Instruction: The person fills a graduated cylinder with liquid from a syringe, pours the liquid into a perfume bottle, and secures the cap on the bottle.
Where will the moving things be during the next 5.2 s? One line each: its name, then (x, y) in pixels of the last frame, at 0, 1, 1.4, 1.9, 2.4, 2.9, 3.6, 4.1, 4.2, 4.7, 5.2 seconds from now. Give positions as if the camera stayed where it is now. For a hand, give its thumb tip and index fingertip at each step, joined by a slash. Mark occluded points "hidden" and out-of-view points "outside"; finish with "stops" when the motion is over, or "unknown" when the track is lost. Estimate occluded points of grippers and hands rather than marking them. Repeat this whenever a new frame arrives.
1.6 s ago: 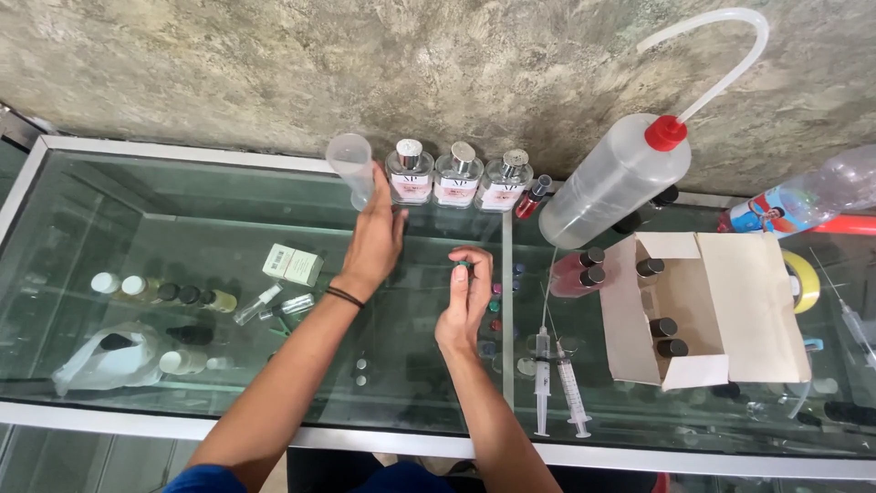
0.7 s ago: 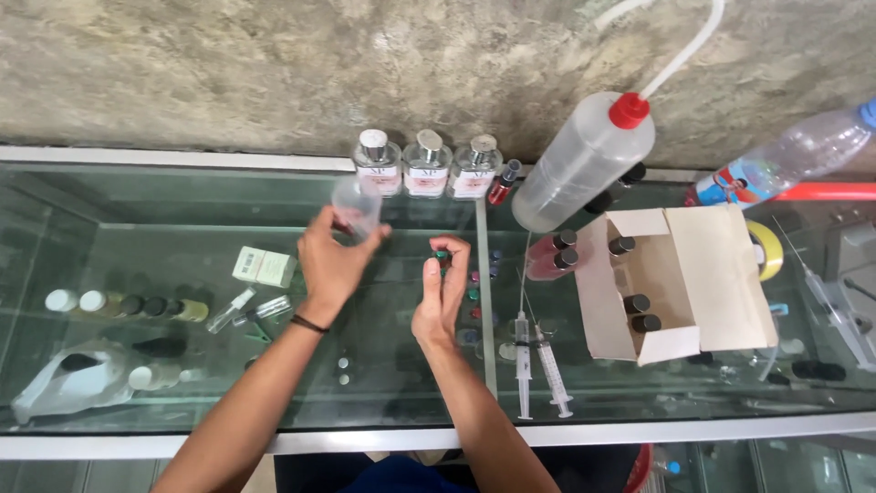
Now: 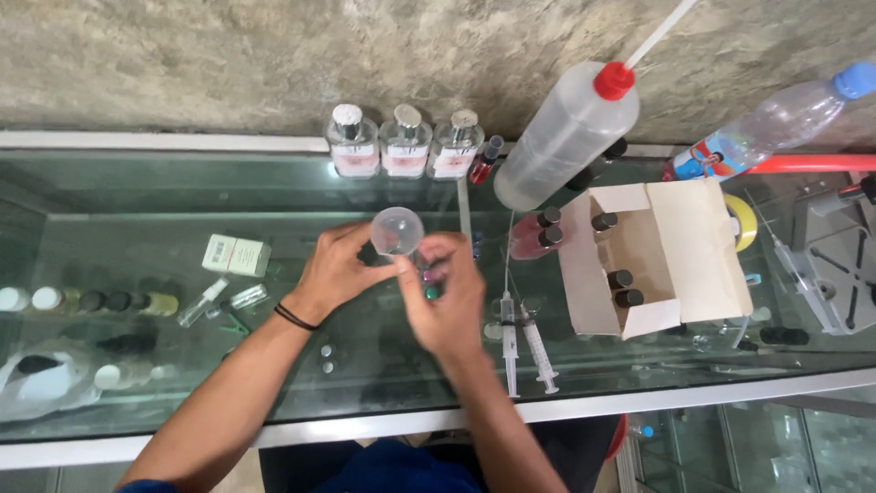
clear plastic graduated cylinder: (396, 240) (398, 241) (400, 233) (410, 244) stops
clear syringe with long tube tip: (509, 340) (501, 326) (521, 332) (664, 285) (486, 173) (485, 159) (491, 158) (476, 153) (475, 153) (467, 162) (469, 159)
left hand: (404, 264)/(384, 245) (413, 266)/(394, 244) (413, 265)/(389, 245) (417, 279)/(388, 251) (418, 282)/(383, 258) (417, 285)/(396, 255) (416, 277)/(414, 237) (408, 266)/(412, 212) (409, 269)/(417, 214) (411, 269)/(411, 207) (408, 271)/(411, 209)
right hand: (400, 260)/(427, 243) (499, 327)/(485, 316) (520, 352)/(509, 309) (646, 296)/(647, 268) (461, 195)/(480, 167) (486, 158)/(566, 108) (490, 159)/(530, 116) (510, 130)/(500, 123) (502, 136)/(497, 124) (485, 147)/(487, 123) (482, 151)/(487, 108)

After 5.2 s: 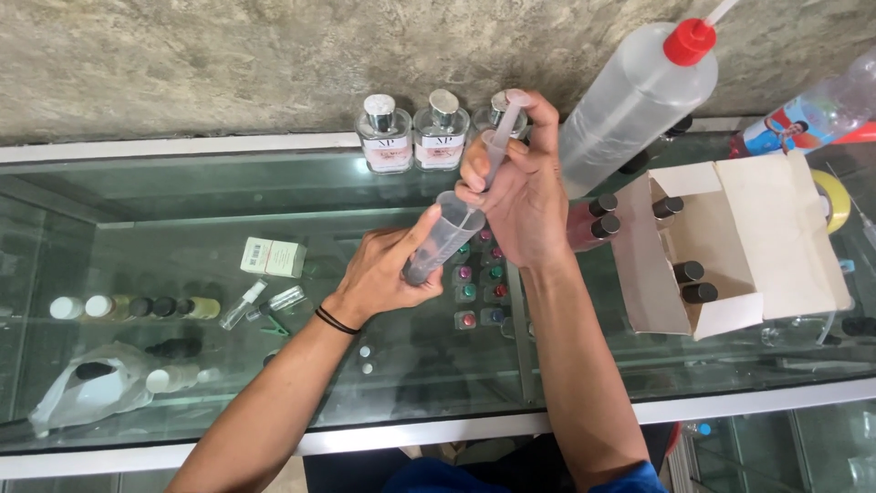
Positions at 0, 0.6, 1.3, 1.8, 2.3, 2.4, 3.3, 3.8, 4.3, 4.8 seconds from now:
clear syringe with long tube tip: (495, 153) (562, 177) (524, 184) (508, 175) (515, 186) (508, 193) (503, 192) (504, 178) (501, 174) (540, 172)
left hand: (436, 268)/(437, 207) (427, 267)/(442, 224) (427, 264)/(445, 225) (420, 265)/(441, 224) (420, 258)/(443, 228) (422, 257)/(444, 226) (427, 263)/(449, 233) (424, 261)/(440, 223) stops
right hand: (509, 144)/(513, 99) (633, 134)/(555, 204) (571, 171)/(523, 183) (536, 149)/(504, 167) (576, 148)/(515, 213) (566, 155)/(517, 214) (526, 165)/(496, 183) (533, 165)/(520, 148) (525, 161)/(524, 115) (567, 167)/(586, 135)

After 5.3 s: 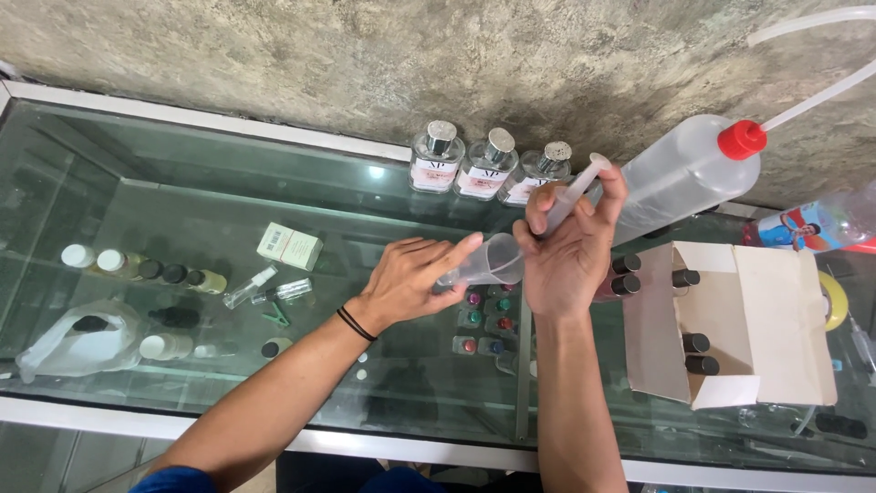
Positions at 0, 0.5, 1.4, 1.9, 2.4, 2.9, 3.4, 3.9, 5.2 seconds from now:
clear plastic graduated cylinder: (482, 262) (480, 277) (479, 287) (473, 262) (471, 261) (476, 265) (476, 264) (470, 258) (477, 261)
clear syringe with long tube tip: (556, 215) (580, 209) (619, 254) (546, 226) (559, 224) (579, 240) (645, 277) (550, 221) (637, 265)
left hand: (458, 275)/(481, 237) (471, 288)/(479, 243) (472, 288)/(456, 269) (470, 276)/(446, 253) (468, 274)/(444, 248) (467, 277)/(443, 254) (471, 278)/(442, 252) (466, 270)/(444, 247) (467, 283)/(442, 252)
right hand: (584, 203)/(598, 171) (596, 216)/(641, 158) (642, 245)/(664, 243) (567, 228)/(560, 218) (594, 211)/(562, 215) (668, 227)/(596, 244) (718, 285)/(655, 296) (578, 213)/(556, 205) (690, 260)/(658, 280)

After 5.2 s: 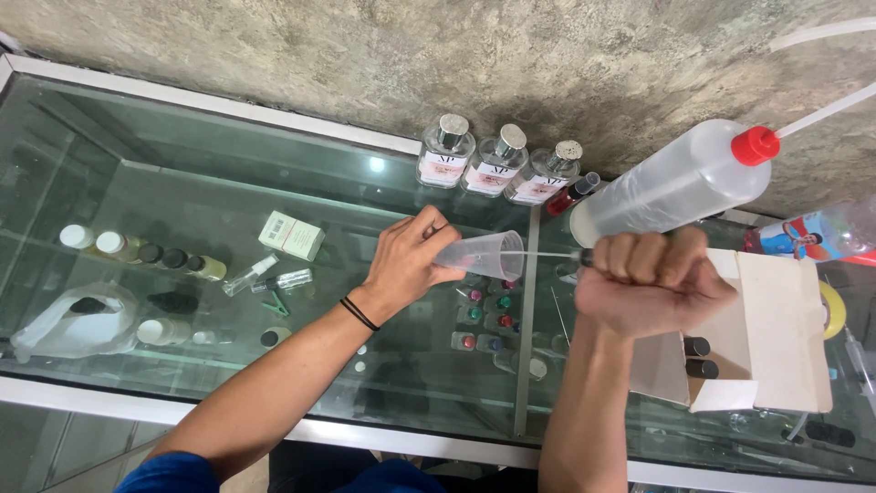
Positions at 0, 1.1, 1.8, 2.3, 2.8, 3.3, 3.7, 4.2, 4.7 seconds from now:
clear syringe with long tube tip: (646, 263) (564, 226) (604, 257) (593, 306) (541, 223) (564, 234) (573, 231) (578, 235) (591, 244)
left hand: (471, 277)/(448, 244) (474, 269)/(452, 243) (473, 284)/(453, 247) (471, 275)/(468, 252) (468, 260)/(460, 241) (469, 263)/(462, 243) (469, 261)/(461, 239) (470, 268)/(460, 242) (469, 269)/(461, 244)
right hand: (700, 260)/(666, 279) (601, 212)/(559, 225) (712, 284)/(607, 280) (622, 328)/(599, 340) (594, 206)/(566, 203) (604, 233)/(573, 228) (615, 224)/(577, 236) (623, 224)/(576, 243) (668, 241)/(580, 264)

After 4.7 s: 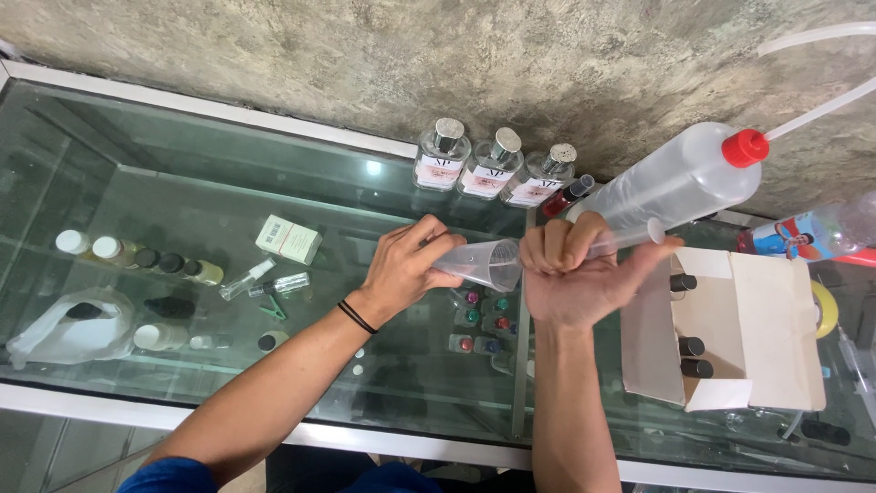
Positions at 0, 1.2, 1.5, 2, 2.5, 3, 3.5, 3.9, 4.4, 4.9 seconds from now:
clear syringe with long tube tip: (589, 246) (560, 234) (561, 228) (570, 238) (581, 249) (583, 262) (602, 260) (605, 255) (581, 230) (581, 226)
right hand: (664, 243)/(578, 266) (593, 231)/(577, 225) (590, 222)/(568, 223) (614, 227)/(576, 233) (642, 240)/(569, 259) (674, 270)/(569, 288) (689, 267)/(594, 289) (655, 257)/(606, 282) (611, 231)/(598, 219) (624, 217)/(589, 209)

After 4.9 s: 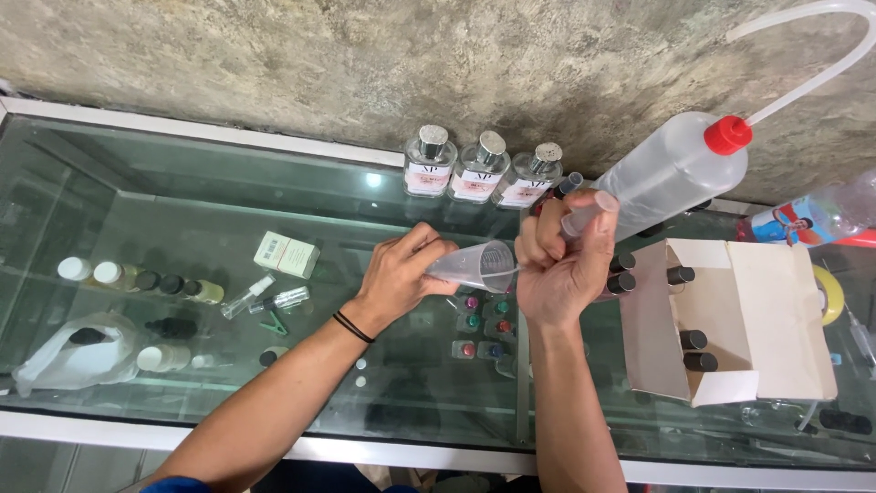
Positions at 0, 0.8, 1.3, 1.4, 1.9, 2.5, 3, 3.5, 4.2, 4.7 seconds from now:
clear syringe with long tube tip: (565, 229) (585, 252) (560, 224) (562, 225) (591, 253) (577, 239) (593, 247) (589, 241) (587, 240) (612, 269)
right hand: (606, 218)/(572, 212) (639, 258)/(601, 241) (586, 214)/(561, 218) (590, 214)/(562, 220) (670, 246)/(594, 262) (614, 235)/(583, 242) (653, 231)/(600, 252) (633, 240)/(603, 242) (648, 226)/(592, 232) (670, 256)/(627, 282)

